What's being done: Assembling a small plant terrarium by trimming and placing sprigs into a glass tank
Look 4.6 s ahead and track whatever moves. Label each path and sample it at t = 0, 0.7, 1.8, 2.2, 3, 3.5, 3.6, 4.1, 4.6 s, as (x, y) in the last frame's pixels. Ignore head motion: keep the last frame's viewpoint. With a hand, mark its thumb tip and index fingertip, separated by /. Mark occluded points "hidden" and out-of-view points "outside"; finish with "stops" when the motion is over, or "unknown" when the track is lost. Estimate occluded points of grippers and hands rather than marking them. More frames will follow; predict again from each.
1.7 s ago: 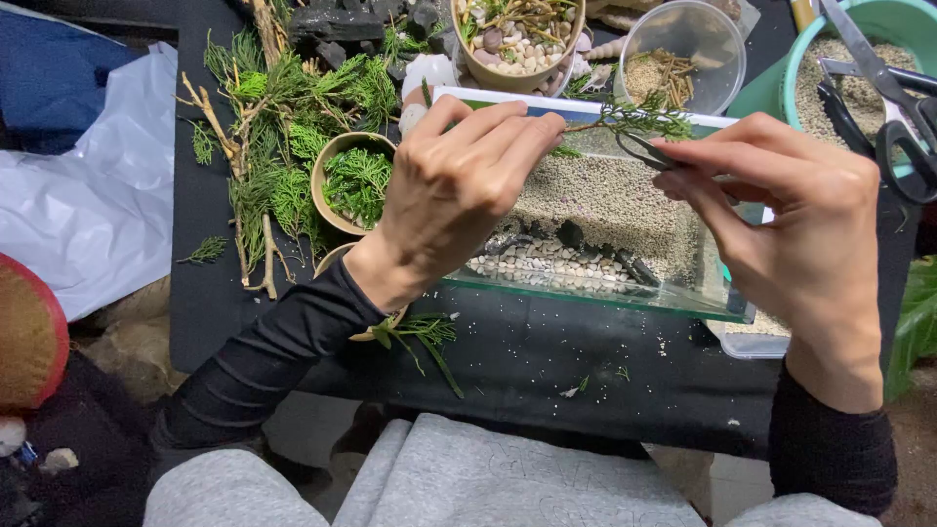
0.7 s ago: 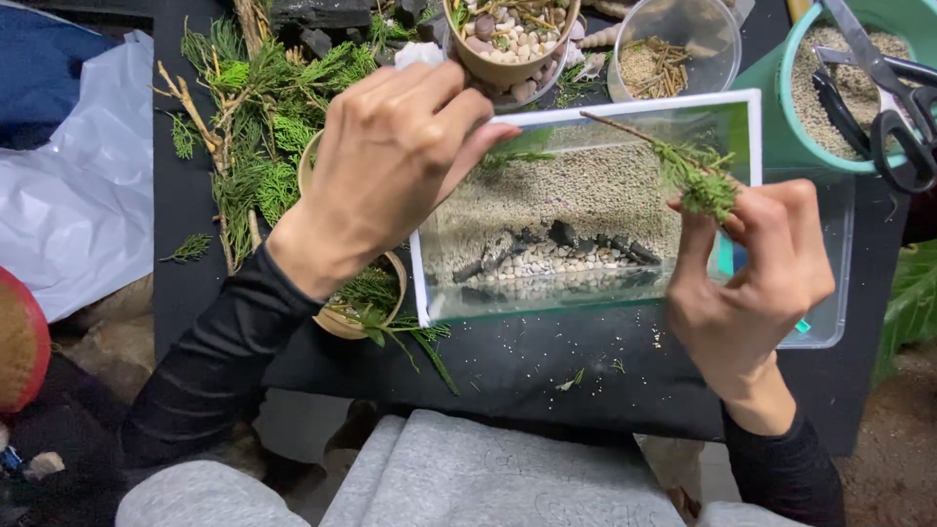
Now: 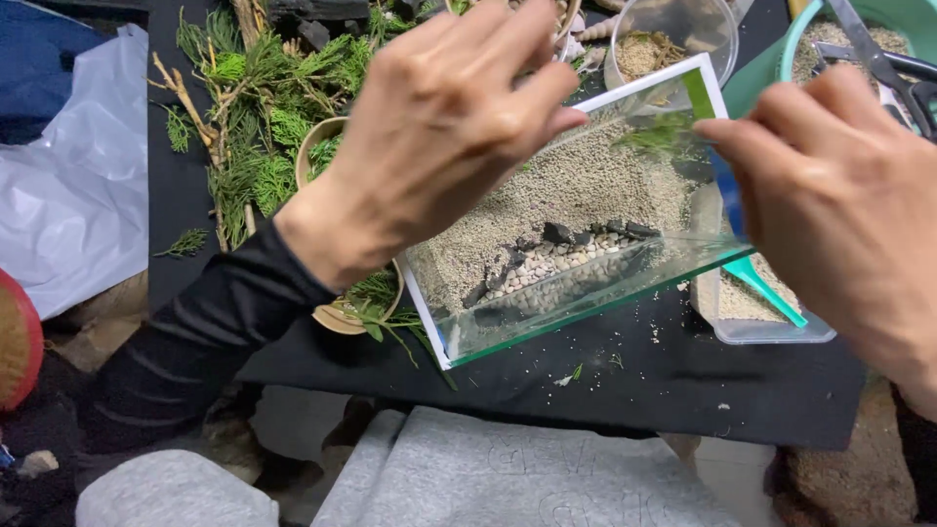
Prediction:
left hand: (581, 118)/(527, 93) (637, 94)/(612, 111) (622, 80)/(606, 105) (647, 92)/(638, 99) (652, 106)/(646, 103) (647, 113)/(637, 111) (643, 114)/(636, 112) (640, 117)/(631, 120) (639, 103)/(629, 100)
right hand: (728, 135)/(706, 123) (723, 132)/(711, 149) (668, 164)/(684, 183) (694, 179)/(685, 187) (684, 168)/(670, 179) (684, 171)/(667, 187) (680, 169)/(665, 186) (675, 168)/(665, 179) (690, 181)/(688, 196)

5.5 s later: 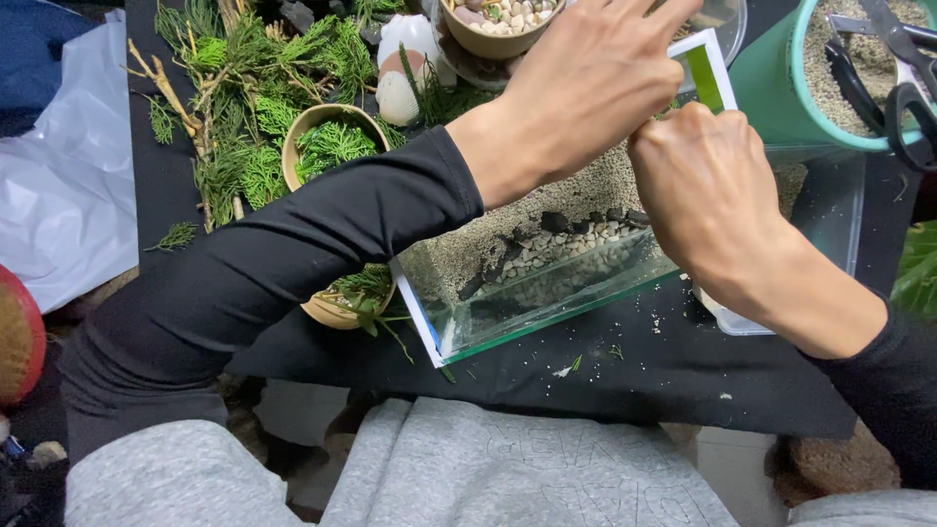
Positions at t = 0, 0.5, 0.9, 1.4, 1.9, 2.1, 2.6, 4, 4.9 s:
curved metal tweezers: hidden hidden hidden hidden (644, 120) hidden hidden (659, 144) (683, 152)
green conifer sprig: (669, 107) (670, 109) (668, 107) (668, 109) (669, 108) (669, 108) hidden (657, 133) (657, 133)
right hand: (703, 156)/(681, 182) (684, 152)/(673, 183) (691, 153)/(676, 176) (696, 158)/(688, 179) (702, 155)/(695, 168) (709, 157)/(704, 178) (692, 148)/(688, 164) (695, 158)/(706, 187) (715, 161)/(715, 168)

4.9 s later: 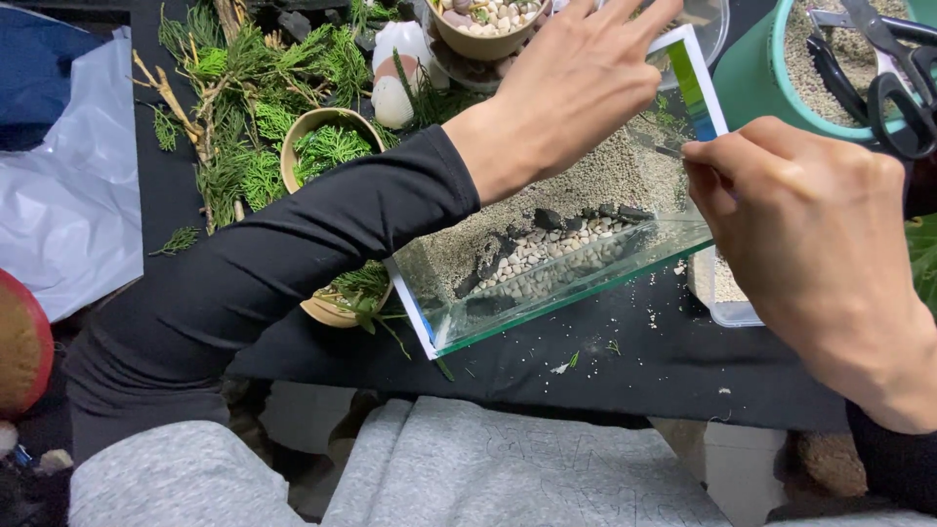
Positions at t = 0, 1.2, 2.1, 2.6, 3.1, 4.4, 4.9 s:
curved metal tweezers: (666, 146) (758, 50) (806, 149) (752, 173) (708, 141) (585, 168) (586, 164)
left hand: (620, 81)/(612, 90) (530, 72)/(482, 104) (566, 117)/(554, 37) unknown
right hand: (697, 155)/(698, 161) (761, 90)/(749, 50) (798, 184)/(818, 153) (786, 194)/(774, 171) (713, 155)/(717, 122) (592, 187)/(593, 164) (592, 184)/(593, 162)

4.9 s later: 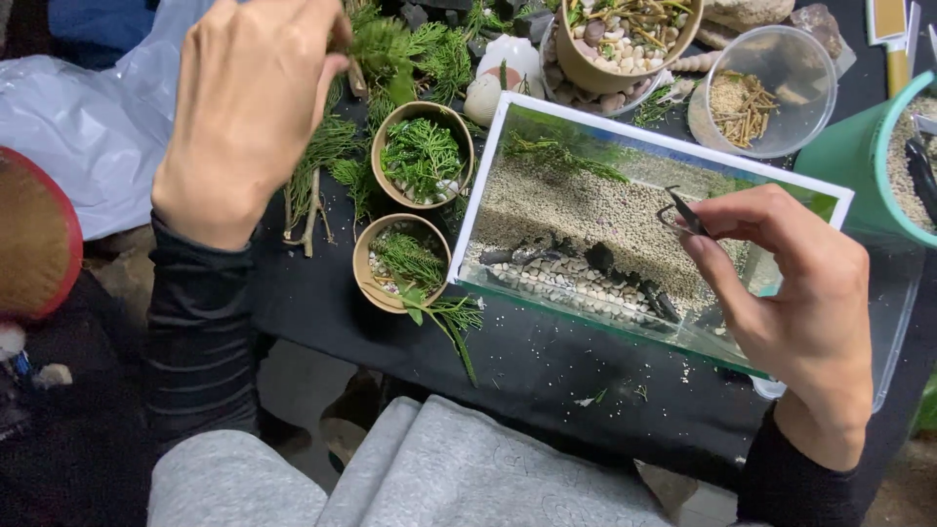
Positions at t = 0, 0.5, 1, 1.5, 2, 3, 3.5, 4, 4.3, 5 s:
curved metal tweezers: (687, 215) (842, 140) (862, 133) (891, 139) outside (770, 191) (747, 187) (785, 217) hidden hidden
green conifer sprig: (378, 44) (530, 82) (721, 129) (720, 127) (723, 162) (717, 130) (711, 138) (733, 193) (732, 195) (741, 202)
right hand: (688, 236)/(694, 215) (800, 160)/(834, 137) (749, 155)/(774, 163) (772, 150)/(817, 170) outside (754, 194)/(758, 172) (750, 194)/(748, 177) (787, 214)/(784, 218) (784, 215)/(786, 230) (797, 224)/(804, 254)

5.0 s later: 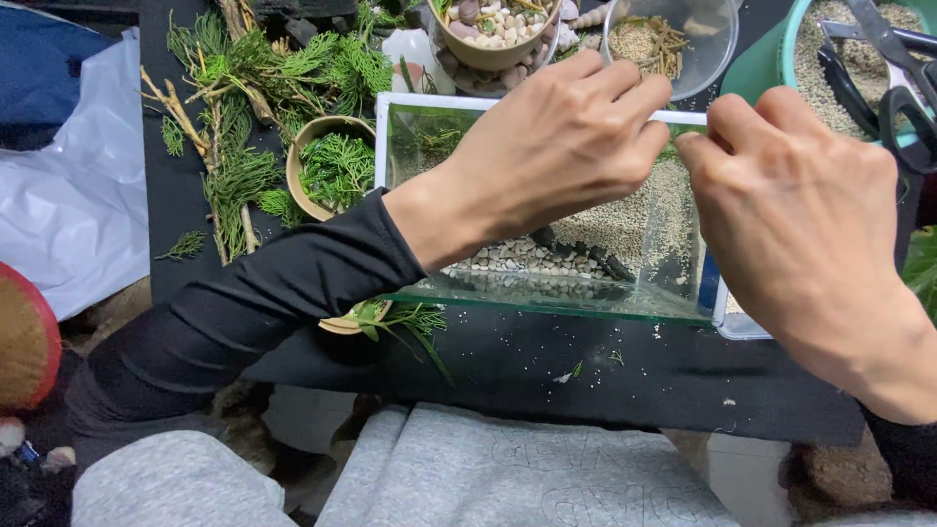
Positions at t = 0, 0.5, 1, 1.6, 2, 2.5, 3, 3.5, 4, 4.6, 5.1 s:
curved metal tweezers: hidden hidden hidden hidden hidden (598, 314) (608, 289) (679, 246) (654, 211) (654, 196) (653, 194)
green conifer sprig: (674, 143) (683, 144) (681, 143) (678, 141) (690, 144) (709, 139) (704, 133) stops
left hand: (625, 113)/(605, 149) (641, 112)/(616, 146) (645, 120)/(618, 156) (631, 148)/(609, 180) (657, 139)/(610, 173) (664, 122)/(630, 156) (653, 128)/(629, 153) (663, 104)/(631, 135) (661, 106)/(635, 136) (653, 100)/(630, 135) (655, 102)/(630, 137)
right hand: (717, 156)/(729, 186) (730, 155)/(735, 187) (721, 160)/(743, 208) (717, 192)/(728, 205) (748, 273)/(752, 248) (635, 333)/(628, 303) (632, 294)/(640, 277) (673, 266)/(681, 245) (657, 220)/(686, 240) (694, 216)/(680, 237) (700, 218)/(680, 232)

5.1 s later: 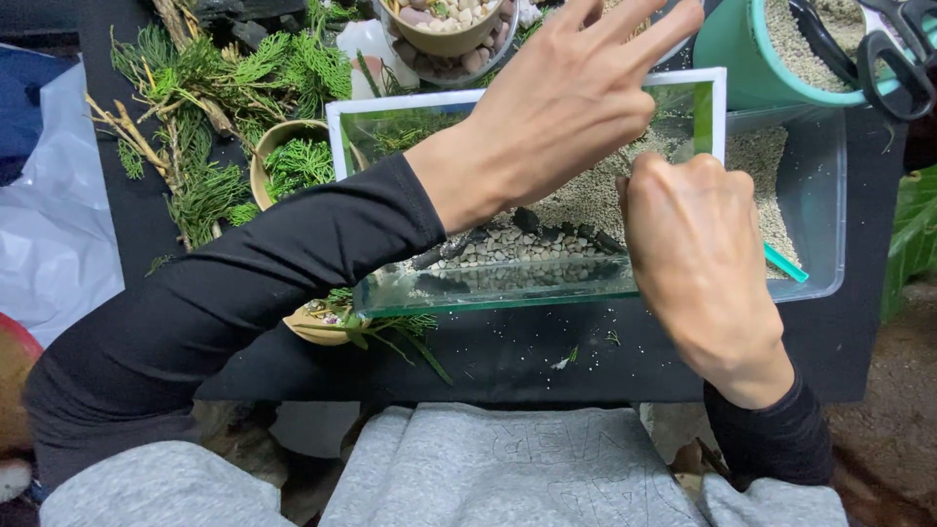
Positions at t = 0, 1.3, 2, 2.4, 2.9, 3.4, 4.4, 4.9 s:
curved metal tweezers: (625, 174) hidden hidden hidden hidden hidden (669, 167) (639, 137)
left hand: (615, 78)/(593, 118) (598, 78)/(582, 115) (618, 71)/(597, 109) (608, 72)/(591, 110) (619, 85)/(607, 107) (620, 87)/(604, 112) (666, 84)/(695, 67) (660, 57)/(705, 42)
right hand: (675, 194)/(657, 210) (665, 177)/(654, 200) (658, 175)/(643, 191) (644, 169)/(633, 189) (641, 172)/(626, 186) (643, 175)/(628, 190) (695, 173)/(719, 195) (663, 168)/(676, 165)

